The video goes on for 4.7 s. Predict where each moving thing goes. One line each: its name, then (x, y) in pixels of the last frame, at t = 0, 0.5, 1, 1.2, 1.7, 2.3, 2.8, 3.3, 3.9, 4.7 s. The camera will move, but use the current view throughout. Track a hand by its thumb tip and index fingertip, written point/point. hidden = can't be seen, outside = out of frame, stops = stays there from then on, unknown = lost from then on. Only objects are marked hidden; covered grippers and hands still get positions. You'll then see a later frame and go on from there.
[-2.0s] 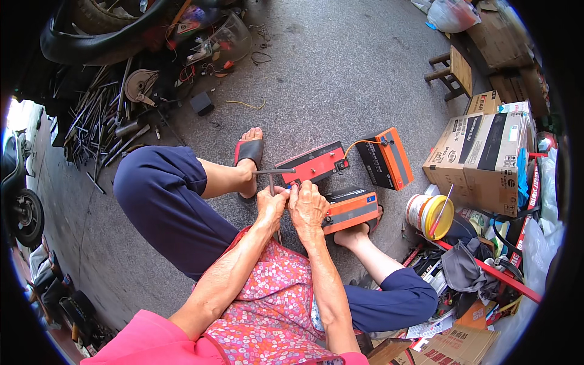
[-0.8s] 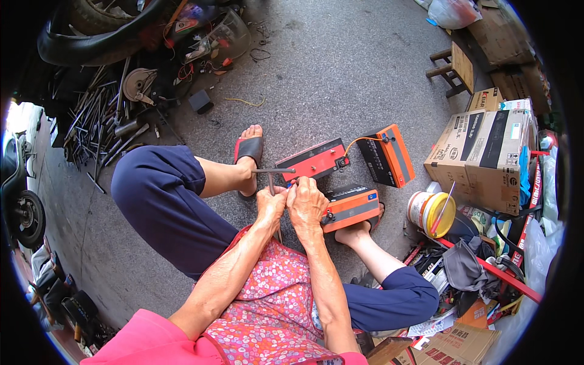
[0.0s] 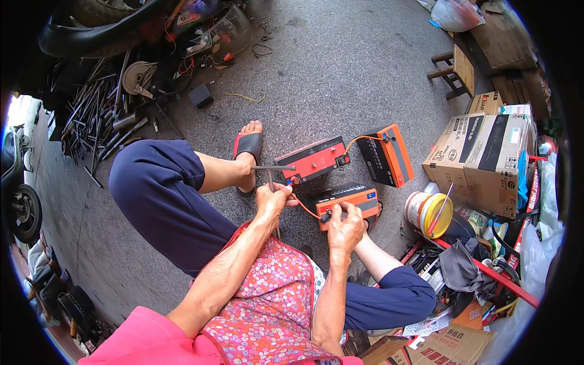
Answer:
short orange battery cable with blue end: (302, 205) (302, 206) (302, 207) (301, 206) (300, 206) (300, 205) (301, 205) (301, 206) (299, 203) (287, 187)
right hand: (338, 205)/(342, 203) (332, 215)/(333, 212) (332, 210)/(331, 209) (333, 209)/(333, 207) (328, 210)/(331, 209) (329, 212)/(334, 213) (329, 211)/(334, 213) (328, 210)/(334, 210) (312, 193)/(315, 195) (298, 182)/(302, 182)

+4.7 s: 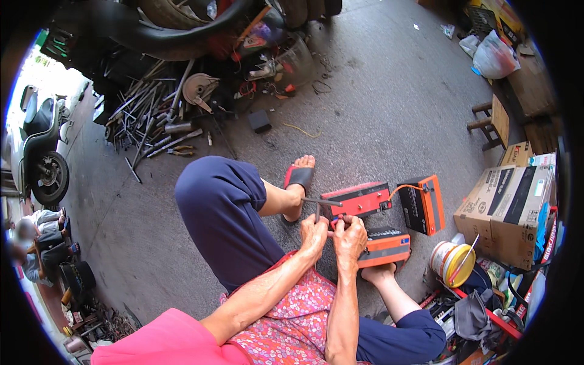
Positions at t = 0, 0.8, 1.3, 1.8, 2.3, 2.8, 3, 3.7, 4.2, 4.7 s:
metal T-handle socket wrench: (318, 212) (328, 205) (387, 288) (386, 269) (383, 262) (376, 258) (379, 256) (385, 246) stops
left hand: (324, 218)/(326, 223) (333, 215)/(338, 216) (403, 306)/(400, 301) (381, 268)/(390, 256) (375, 261)/(382, 248) (369, 250)/(374, 239) (372, 249)/(375, 237) (403, 265)/(410, 245) stops
right hand: (342, 220)/(346, 220) (339, 219)/(344, 223) (411, 303)/(416, 293) (414, 294)/(414, 291) (400, 281)/(402, 280) (385, 292)/(385, 271) (391, 294)/(393, 277) (426, 275)/(422, 262) stops

